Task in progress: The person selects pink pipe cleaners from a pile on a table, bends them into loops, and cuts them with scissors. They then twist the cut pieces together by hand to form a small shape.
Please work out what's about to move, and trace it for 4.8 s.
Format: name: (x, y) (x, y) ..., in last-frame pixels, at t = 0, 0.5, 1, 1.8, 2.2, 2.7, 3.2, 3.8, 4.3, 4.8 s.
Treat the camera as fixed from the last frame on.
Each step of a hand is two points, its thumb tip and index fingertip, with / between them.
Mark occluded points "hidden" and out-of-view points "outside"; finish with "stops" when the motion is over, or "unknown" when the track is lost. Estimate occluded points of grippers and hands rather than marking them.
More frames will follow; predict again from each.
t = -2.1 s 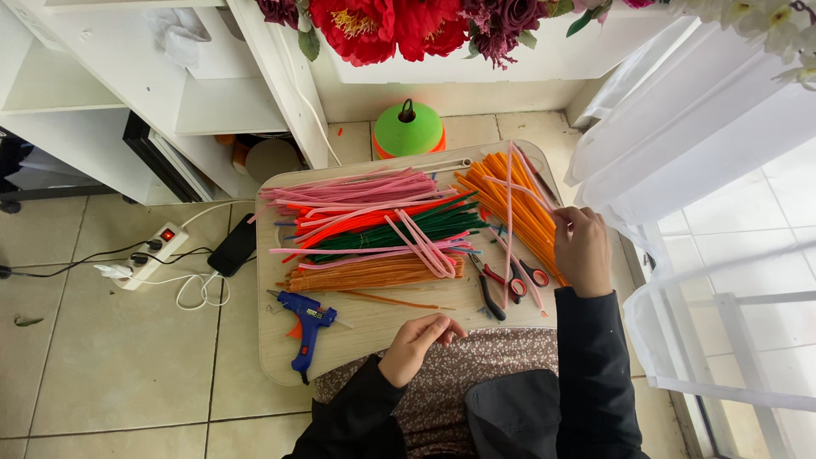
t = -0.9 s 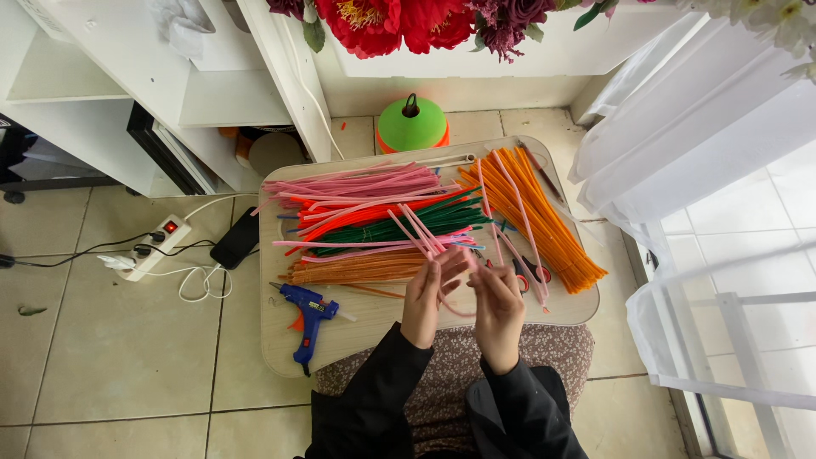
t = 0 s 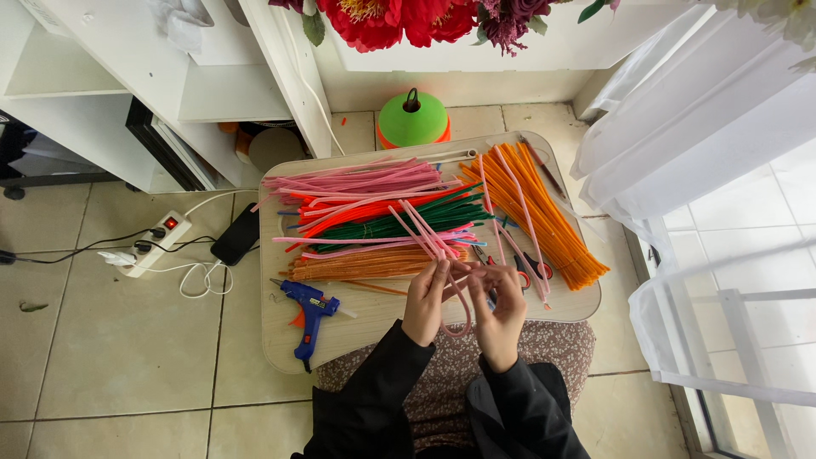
pink pipe cleaner: (462, 309) (465, 316) (463, 271) (445, 241) (408, 226) stops
pink pipe cleaner: (492, 223) (492, 223) (492, 223) (495, 220) (495, 220) (503, 262) (461, 309) (456, 311) (466, 311) (464, 298)
left hand: (445, 261)/(468, 267) (463, 273)/(478, 279) (453, 285)/(456, 301) (450, 279)/(460, 279) (437, 267)/(437, 302) (439, 258)/(438, 238) (435, 256)/(454, 242) (443, 255)/(464, 248) (463, 266)/(476, 285) (457, 257)/(473, 275)
right hand: (470, 274)/(472, 270) (451, 262)/(452, 271) (462, 240)/(464, 244) (456, 203)/(447, 208) (490, 229)/(500, 235) (487, 259)/(494, 257) (468, 276)/(472, 266) (454, 290)/(453, 284) (459, 278)/(449, 270) (457, 247)/(452, 252)

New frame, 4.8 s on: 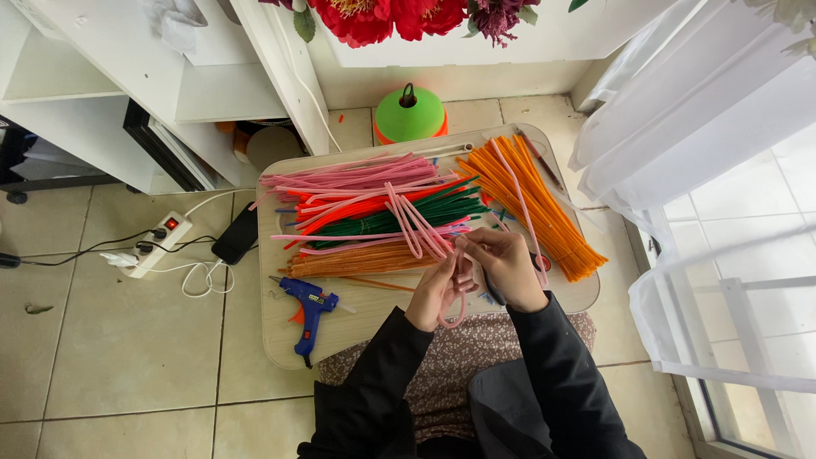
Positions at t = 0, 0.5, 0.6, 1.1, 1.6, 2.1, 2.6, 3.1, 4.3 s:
pink pipe cleaner: (456, 291) (466, 254) (474, 250) (402, 225) (380, 225) (383, 227) stops
pink pipe cleaner: (527, 213) (527, 213) (527, 213) (527, 213) (527, 213) (527, 213) (527, 213) (491, 224) (431, 299)
folded pink pipe cleaner: hidden hidden hidden (429, 232) (427, 226) (443, 215) (422, 220) stops
left hand: (453, 252)/(470, 269) (448, 290)/(453, 303) (437, 293)/(454, 306) (417, 259)/(420, 254) (389, 245)/(395, 251) (417, 246)/(391, 246) (399, 256)/(386, 263) (450, 271)/(450, 243) (427, 251)/(447, 236)
right hand: (452, 241)/(448, 245) (473, 199)/(470, 206) (483, 194)/(480, 202) (471, 202)/(466, 200) (442, 246)/(450, 249) (457, 240)/(459, 237) (493, 227)/(491, 222) (490, 253)/(493, 245) (441, 286)/(441, 282)

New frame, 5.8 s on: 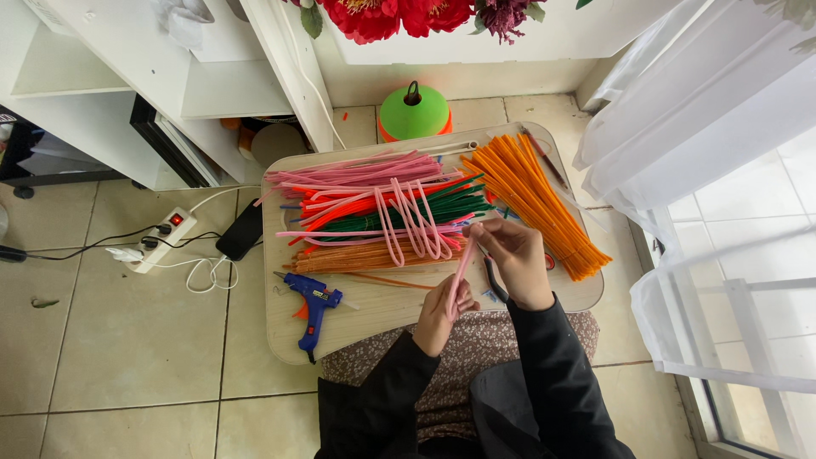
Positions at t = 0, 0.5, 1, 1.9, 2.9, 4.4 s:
pink pipe cleaner: (460, 272) (457, 256) (416, 220) stops
pink pipe cleaner: (528, 256) (528, 256) (528, 256) (527, 198) (493, 218) (442, 305)
left hand: (450, 274)/(461, 299) (445, 265)/(446, 292) (435, 302)/(440, 324) (472, 306)/(483, 334) (506, 355)/(492, 350) (427, 255)/(447, 238)
right hand: (467, 225)/(461, 232) (458, 226)/(454, 235) (416, 173)/(413, 183) (533, 202)/(531, 200) (486, 237)/(480, 233) (449, 293)/(447, 282)

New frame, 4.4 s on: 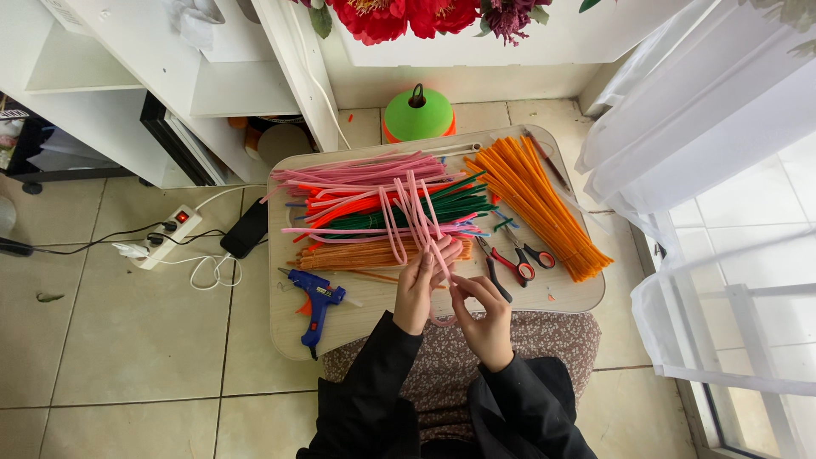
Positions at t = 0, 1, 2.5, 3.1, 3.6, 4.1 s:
left hand: (428, 252)/(448, 235) (446, 251)/(465, 256) (570, 421)/(575, 404) (506, 280)/(498, 286) (297, 108)/(309, 113) (304, 104)/(311, 112)
right hand: (449, 290)/(447, 279) (447, 250)/(438, 247) (545, 128)/(557, 131) (512, 200)/(507, 218) outside/(367, 456) (337, 376)/(349, 382)

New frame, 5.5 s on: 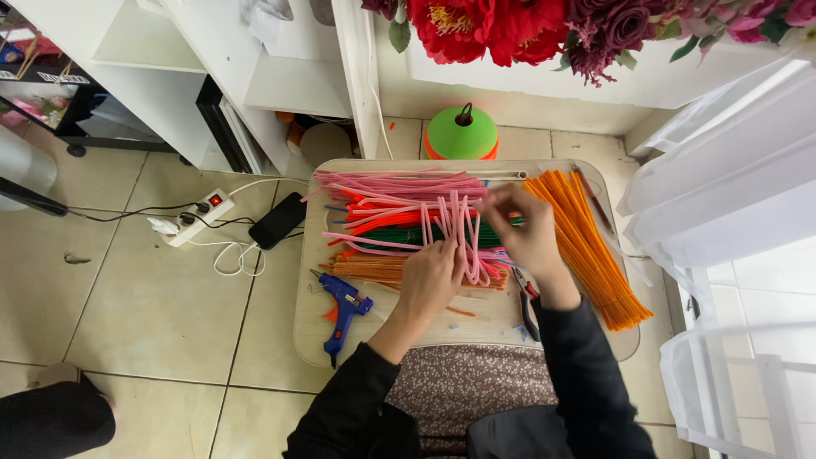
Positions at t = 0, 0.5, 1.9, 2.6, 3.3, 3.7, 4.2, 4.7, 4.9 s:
pink pipe cleaner: (427, 229) (420, 245) stops
pink pipe cleaner: hidden (393, 181) (674, 204) (485, 270) (510, 261) (481, 305) (479, 307) (487, 312) (488, 311)
left hand: (464, 255)/(457, 255) (413, 267)/(408, 248) (474, 298)/(461, 273) (416, 260)/(427, 247) (492, 292)/(523, 274) (460, 255)/(483, 244) (476, 262)/(494, 257) (488, 278)/(494, 292) (508, 282)/(506, 299)
right hand: (478, 207)/(480, 206) (421, 196)/(409, 183) (564, 209)/(539, 198) (557, 266)/(561, 246) (516, 272)/(495, 263) (497, 273)/(501, 266) (478, 278)/(484, 275) (487, 278)/(486, 267) (498, 278)/(494, 271)

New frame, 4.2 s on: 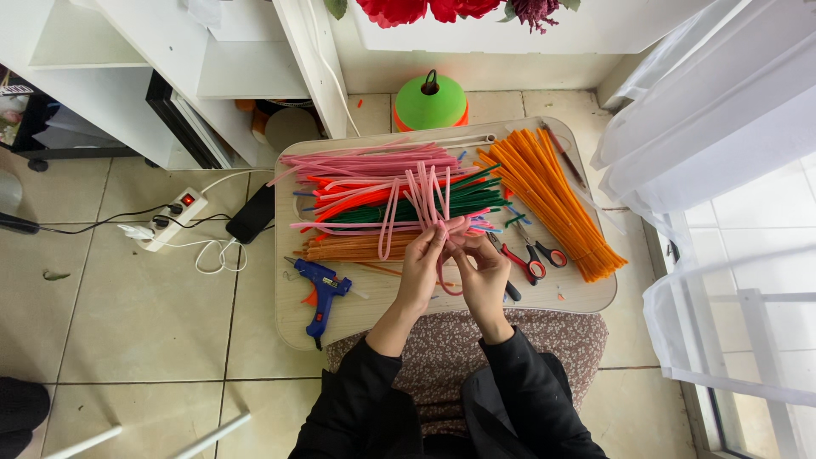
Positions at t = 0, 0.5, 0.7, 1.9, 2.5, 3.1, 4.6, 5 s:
pink pipe cleaner: (445, 272) (453, 275) (452, 274) (466, 261) (459, 240) (470, 247) (473, 248) (478, 229)
red and black scissors: (543, 250) (543, 250) (543, 250) (543, 250) (537, 249) (544, 238) (515, 253) (488, 293)
left hand: (439, 228)/(457, 221) (452, 242)/(460, 256) (468, 243)/(468, 260) (465, 236)/(487, 231) (472, 215)/(474, 232) (482, 226)/(487, 225) (475, 212)/(484, 209) (482, 193)/(496, 192)
right hand: (441, 243)/(446, 239) (449, 242)/(447, 231) (460, 241)/(456, 234) (471, 210)/(466, 209) (529, 258)/(544, 252) (527, 259)/(541, 247) (475, 260)/(497, 250) (471, 309)/(480, 301)

